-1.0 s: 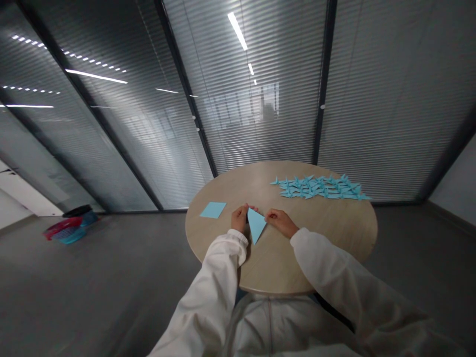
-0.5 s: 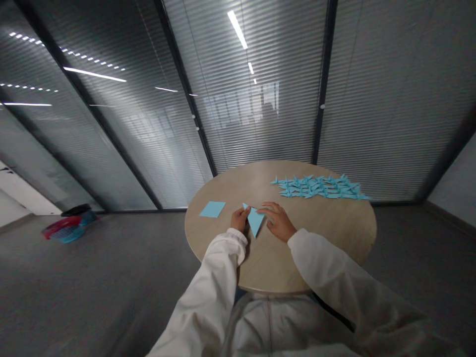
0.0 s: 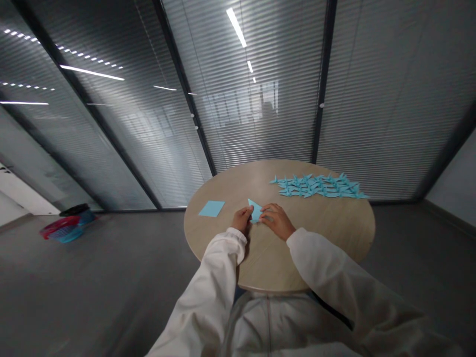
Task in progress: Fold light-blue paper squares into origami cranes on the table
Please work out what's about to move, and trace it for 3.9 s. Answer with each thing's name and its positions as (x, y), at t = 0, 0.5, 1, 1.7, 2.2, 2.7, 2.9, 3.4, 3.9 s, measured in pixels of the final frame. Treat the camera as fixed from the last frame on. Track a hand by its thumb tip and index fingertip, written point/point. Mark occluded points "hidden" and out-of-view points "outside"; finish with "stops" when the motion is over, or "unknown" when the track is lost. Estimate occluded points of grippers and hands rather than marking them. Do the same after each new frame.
folded light-blue origami paper: (255, 211) (258, 212) (259, 213) (263, 215) (267, 220) (269, 222) stops
left hand: (254, 208)/(254, 215) (257, 211)/(256, 210) (263, 218)/(264, 212) (266, 218)/(267, 217) (268, 221)/(270, 220) (270, 224)/(270, 223) stops
right hand: (260, 220)/(260, 219) (259, 219)/(259, 221) (265, 212)/(265, 214) stops

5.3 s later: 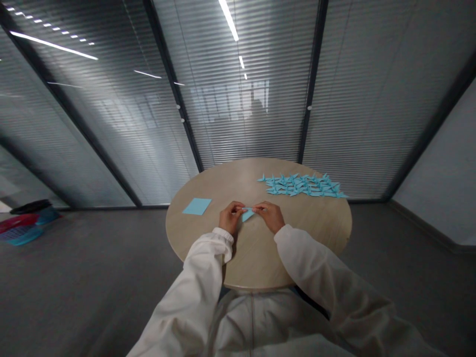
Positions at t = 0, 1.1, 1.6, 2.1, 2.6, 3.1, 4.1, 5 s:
folded light-blue origami paper: (248, 214) (253, 208) (253, 206) (248, 213) (253, 222) (254, 223) (249, 220) (249, 219)
left hand: (246, 210)/(244, 208) (252, 213)/(251, 218) (248, 211)/(246, 220) (246, 209)/(245, 210) (251, 215)/(251, 217) (251, 217)/(252, 219) (249, 212)/(249, 213) (249, 212)/(248, 214)

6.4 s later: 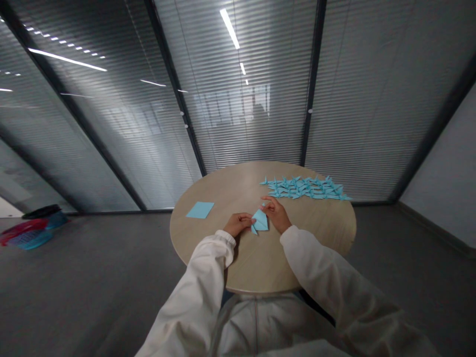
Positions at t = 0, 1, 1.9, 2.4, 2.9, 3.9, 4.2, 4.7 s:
folded light-blue origami paper: (260, 221) (251, 211) (251, 205) (252, 210) (253, 210) (254, 211) (255, 213) (259, 217)
left hand: (256, 221)/(256, 221) (249, 212)/(245, 202) (247, 211)/(249, 208) (248, 212)/(249, 210) (251, 215)/(248, 206) (249, 214)/(247, 207) (251, 215)/(252, 214) (251, 215)/(253, 215)
right hand: (261, 208)/(262, 199) (258, 212)/(255, 208) (256, 209)/(254, 207) (257, 210)/(256, 208) stops

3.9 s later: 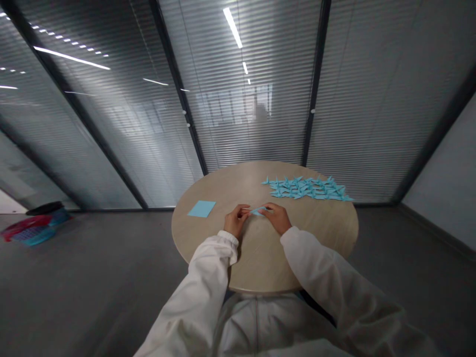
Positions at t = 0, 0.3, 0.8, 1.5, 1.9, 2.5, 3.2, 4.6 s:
left hand: (250, 214)/(249, 207) (253, 215)/(254, 214) (253, 215)/(254, 215) (249, 211)/(249, 211) (245, 207)/(244, 207) (253, 214)/(249, 206) (246, 209)/(243, 215) (262, 227)/(256, 203)
right hand: (260, 209)/(259, 210) (260, 211)/(258, 211) (261, 209)/(260, 211) (262, 210)/(260, 211) (260, 214)/(258, 209) (262, 211)/(259, 206) (256, 218)/(258, 223) (254, 221)/(257, 224)

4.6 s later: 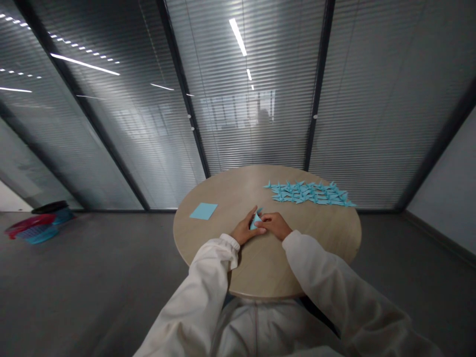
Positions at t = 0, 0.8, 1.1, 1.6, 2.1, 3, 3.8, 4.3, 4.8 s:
left hand: (264, 231)/(258, 206) (251, 213)/(251, 210) (254, 218)/(253, 214) (242, 207)/(247, 208) (254, 217)/(246, 207) (250, 212)/(246, 209) (251, 213)/(248, 207) (258, 223)/(253, 210) (259, 224)/(254, 206)
right hand: (256, 224)/(259, 227) (259, 220)/(265, 224) (261, 220)/(259, 215) (266, 219)/(257, 216) (261, 220)/(257, 215) (259, 221)/(259, 222) stops

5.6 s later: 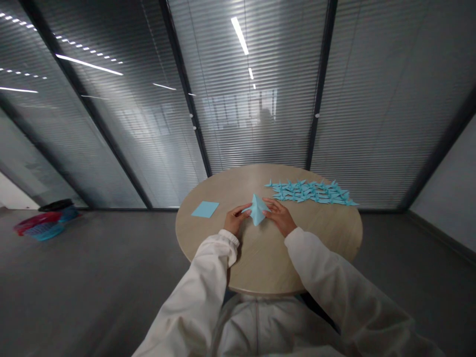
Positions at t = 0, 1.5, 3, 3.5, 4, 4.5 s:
folded light-blue origami paper: (257, 210) (257, 215) (259, 217) (258, 218) (260, 220) (262, 216)
left hand: (251, 212)/(250, 205) (251, 210)/(251, 209) (258, 215)/(258, 215) (261, 221)/(258, 212) (263, 225)/(260, 211) (262, 218)/(260, 212)
right hand: (264, 213)/(263, 200) (262, 211)/(262, 209) (261, 213)/(261, 210) (261, 213)/(261, 212) (262, 212)/(262, 213) (264, 209)/(265, 210)

